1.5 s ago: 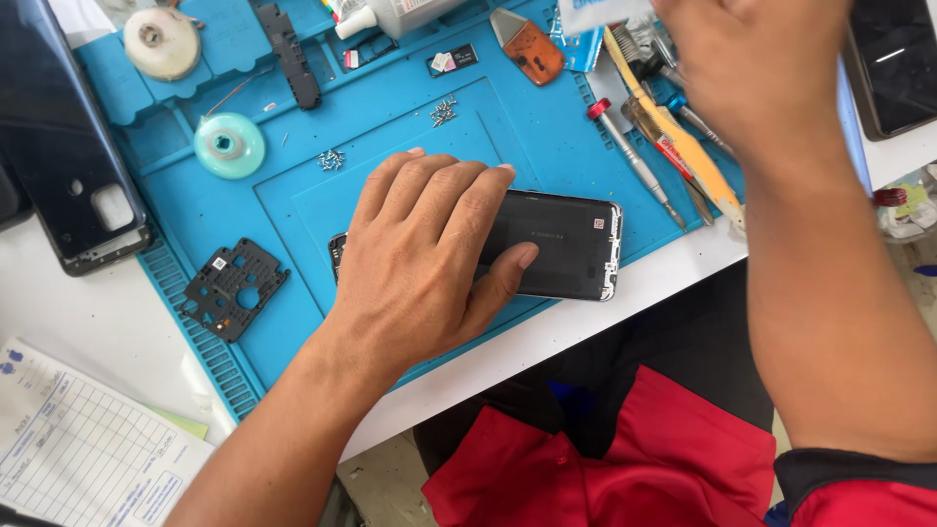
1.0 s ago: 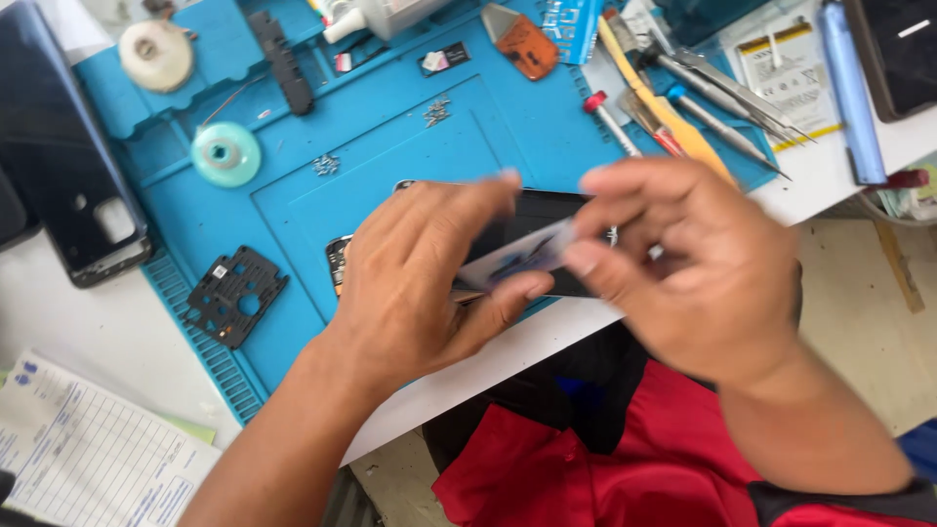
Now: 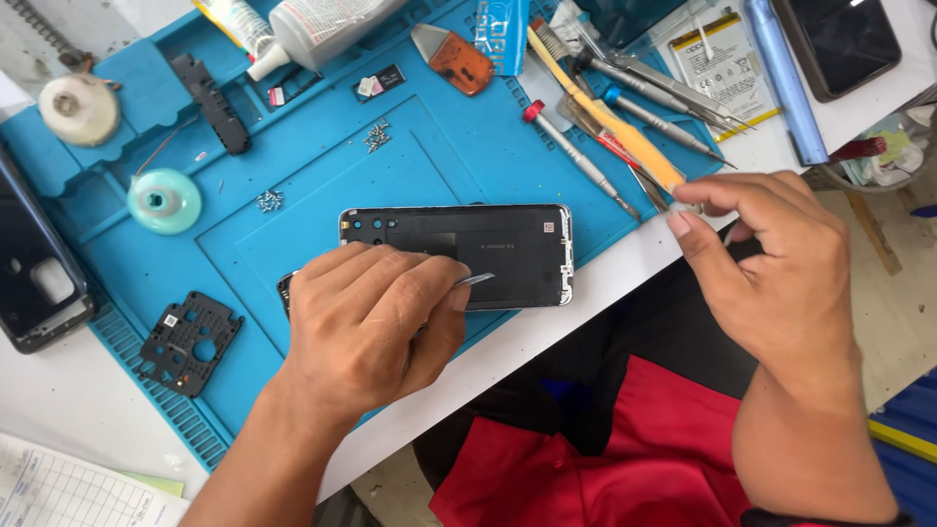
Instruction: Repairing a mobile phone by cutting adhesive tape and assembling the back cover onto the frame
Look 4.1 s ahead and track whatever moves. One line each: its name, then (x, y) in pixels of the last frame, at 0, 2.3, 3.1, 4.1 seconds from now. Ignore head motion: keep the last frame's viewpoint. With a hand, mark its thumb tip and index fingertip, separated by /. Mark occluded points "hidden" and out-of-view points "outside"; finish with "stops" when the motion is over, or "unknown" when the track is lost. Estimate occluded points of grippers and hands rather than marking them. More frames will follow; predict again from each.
small silvery packet with blue print: (471, 280) (450, 333) (511, 411) (453, 275)
scissors with black and green handles: hidden hidden (558, 347) (620, 340)
left hand: (457, 279)/(455, 273) (459, 330)/(474, 321) (528, 399)/(529, 409) (446, 280)/(459, 227)

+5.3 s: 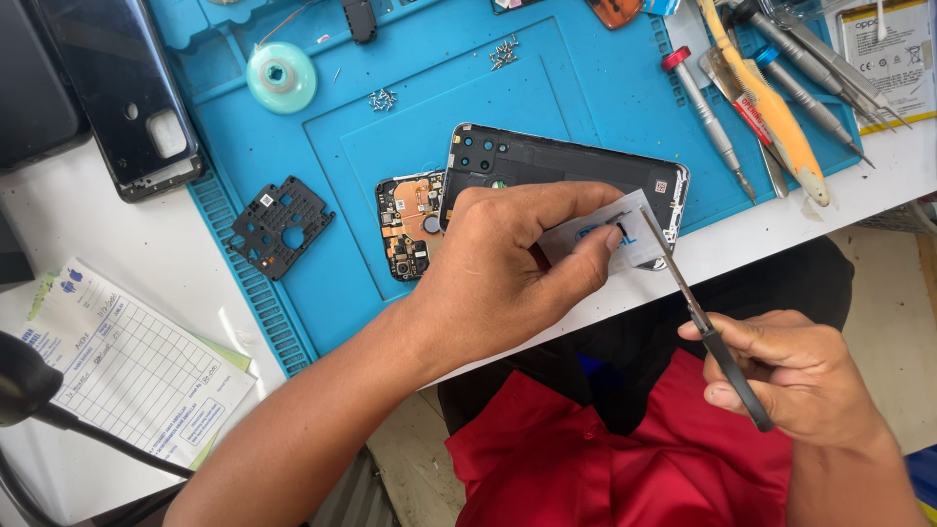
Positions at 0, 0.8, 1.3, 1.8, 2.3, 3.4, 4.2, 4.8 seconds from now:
small silvery packet with blue print: (605, 236) (598, 231) (597, 235) (596, 237) (619, 239) (589, 197) (621, 208) (623, 232)
scissors with black and green handles: (706, 325) (749, 298) (936, 133) (919, 113) outside stops
left hand: (614, 234)/(634, 215) (598, 222)/(618, 213) (605, 229)/(618, 218) (608, 230)/(619, 208) (636, 244)/(645, 204) (615, 220)/(620, 152) (643, 259)/(629, 159) (651, 266)/(650, 205)
right hand: (697, 394)/(681, 326) (736, 356)/(744, 293) (900, 200)/outside (876, 184)/outside (743, 266)/(720, 225) (633, 188)/(610, 187) (650, 195)/(638, 219) (673, 213)/(635, 240)

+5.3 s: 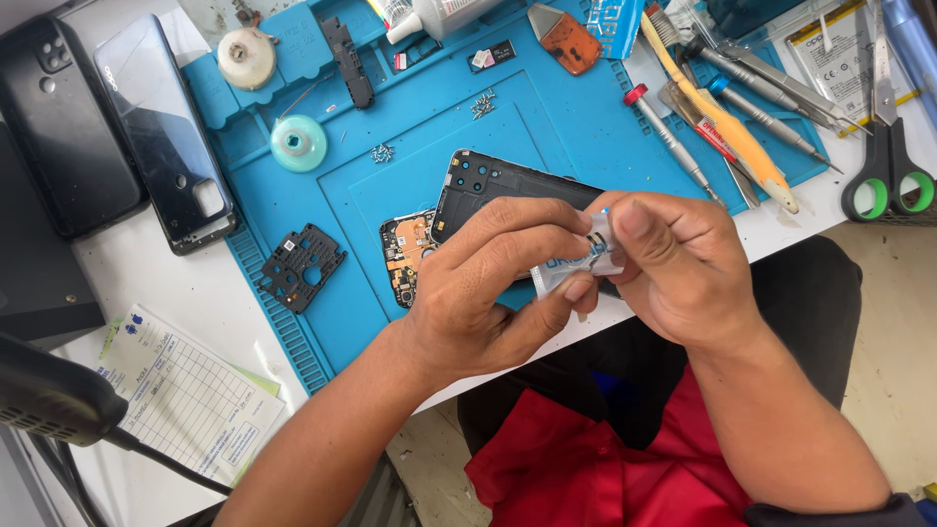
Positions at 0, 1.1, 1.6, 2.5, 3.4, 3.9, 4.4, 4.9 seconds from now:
phone back cover with black inner side: (512, 190) (512, 190) (512, 190) (551, 204) (562, 125) (606, 195) (611, 183) (607, 175)
small silvery packet with blue print: (580, 256) (658, 5) hidden hidden hidden hidden hidden hidden
tiny thin dark strip: hidden hidden (633, 203) (564, 192) hidden hidden (705, 264) (679, 257)
left hand: (581, 278)/(580, 246) (562, 255)/(563, 215) (512, 223)/(524, 199) (474, 221)/(481, 189) (523, 227)/(530, 191) (524, 230)/(529, 209) (515, 219)/(523, 187) (513, 216)/(519, 180)
right hand: (627, 215)/(598, 258) outside/(698, 16) (634, 154)/(639, 180) (552, 166)/(574, 177) (726, 152)/(699, 178) (768, 193)/(756, 197) (721, 235)/(724, 231) (691, 258)/(684, 236)

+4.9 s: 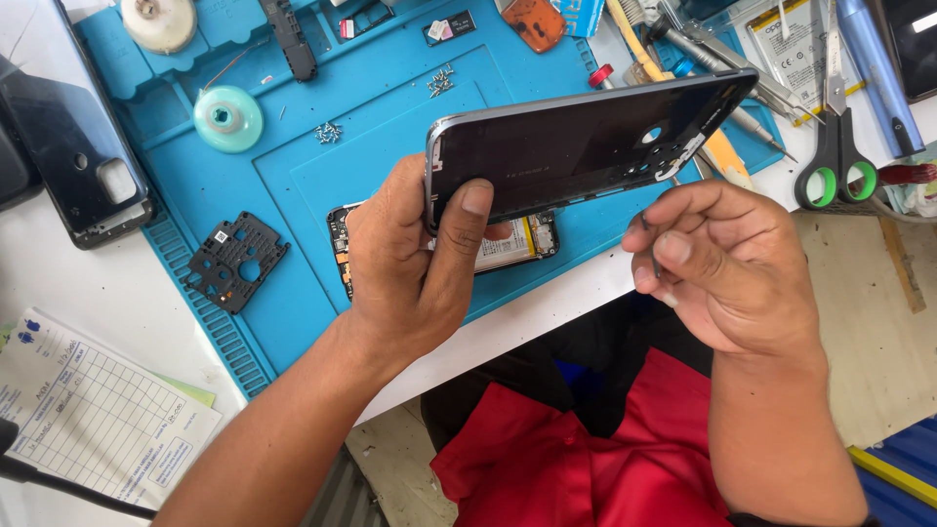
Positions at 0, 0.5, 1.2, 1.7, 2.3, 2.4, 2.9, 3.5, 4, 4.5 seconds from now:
phone back cover with black inner side: (586, 149) (585, 149) (594, 165) (597, 166) (581, 153) (581, 154) (585, 156) (579, 158) (572, 158) (573, 153)
tiny thin dark strip: (650, 243) (637, 252) (634, 223) (620, 219) (612, 213) (613, 213) (610, 216) (604, 223) hidden hidden
left hand: (479, 197)/(485, 158) (480, 196)/(486, 160) (491, 201)/(499, 177) (486, 202)/(498, 165) (471, 195)/(487, 169) (470, 195)/(486, 168) (472, 192)/(493, 168) (469, 192)/(491, 169) (464, 190)/(487, 168) (461, 188)/(482, 162)
right hand: (662, 244)/(654, 221) (634, 297)/(642, 230) (639, 224)/(653, 221) (636, 211)/(641, 210) (637, 195)/(638, 205) (639, 195)/(640, 205) (639, 202)/(638, 207) (625, 208)/(633, 216) (613, 207)/(628, 215) (610, 209)/(621, 215)

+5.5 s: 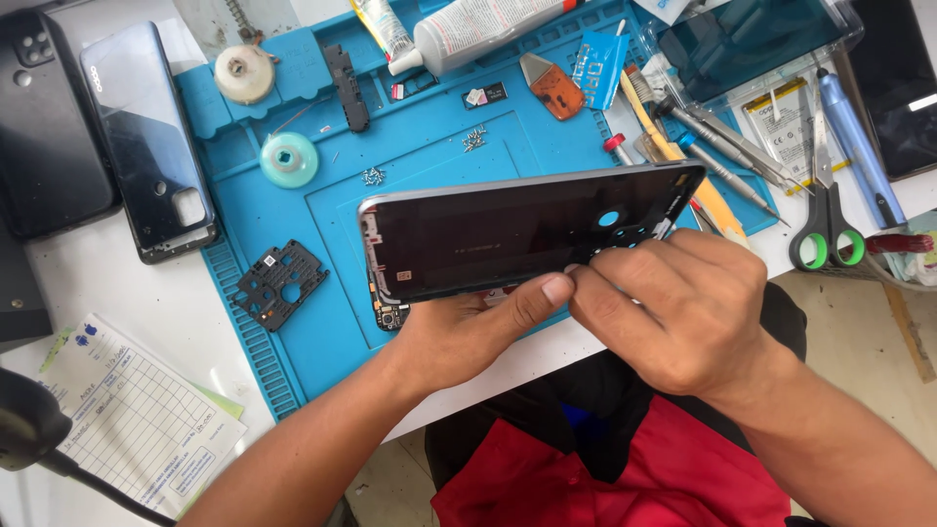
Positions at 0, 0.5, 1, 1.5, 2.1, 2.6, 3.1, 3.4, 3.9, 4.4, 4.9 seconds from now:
phone back cover with black inner side: (527, 231) (500, 210) (488, 223) (481, 226) (454, 237) (499, 257) (510, 253) (516, 261) (512, 244) (506, 243) (513, 248)
left hand: (560, 281)/(577, 251) (531, 252)/(514, 312) (520, 249)/(520, 296) (520, 255)/(527, 286) (506, 267)/(511, 291) (527, 276)/(523, 279) (538, 276)/(561, 290) (542, 282)/(549, 268) (550, 281)/(552, 335) (549, 275)/(564, 323) (546, 274)/(564, 321)
right hand: (577, 267)/(584, 279) (565, 252)/(555, 266) (559, 247)/(543, 247) (557, 250)/(546, 261) (581, 283)/(614, 256) (608, 269)/(588, 246) (596, 281)/(585, 253) (588, 273)/(585, 259) (586, 279)/(587, 254) (603, 281)/(581, 246) (599, 285)/(587, 253)

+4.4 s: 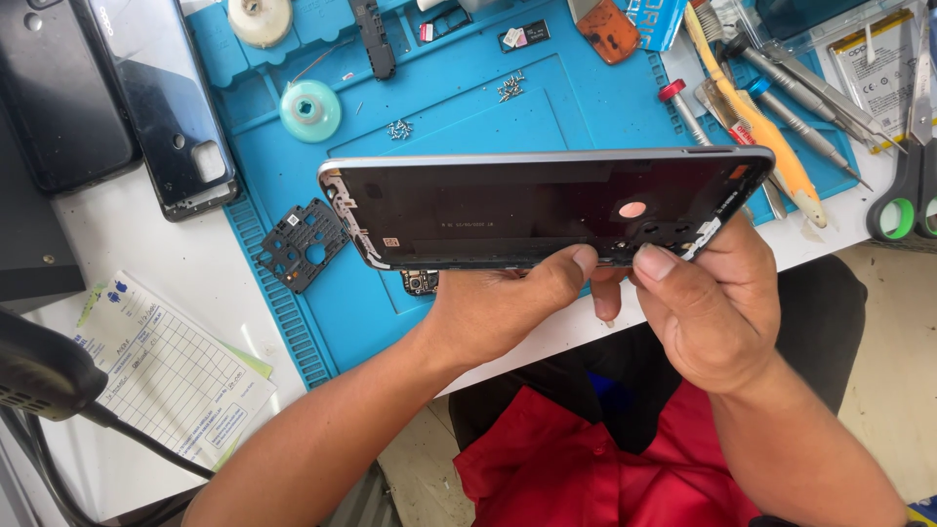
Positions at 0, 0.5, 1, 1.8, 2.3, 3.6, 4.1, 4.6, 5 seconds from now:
phone back cover with black inner side: (542, 209) (549, 215) (545, 208) (547, 209) (560, 205) (574, 241) (595, 216) (571, 215) (560, 216)
left hand: (590, 247)/(603, 300) (589, 246)/(606, 298) (572, 269)/(585, 292) (579, 265)/(600, 308) (584, 262)/(601, 309) (604, 301)/(620, 346) (624, 269)/(627, 313) (592, 262)/(596, 295) (591, 254)/(611, 263)
right hand: (649, 255)/(626, 214) (644, 258)/(632, 222) (637, 270)/(625, 229) (642, 271)/(631, 231) (649, 273)/(646, 230) (644, 286)/(657, 251) (650, 271)/(691, 234) (620, 272)/(676, 237) (622, 271)/(659, 220)

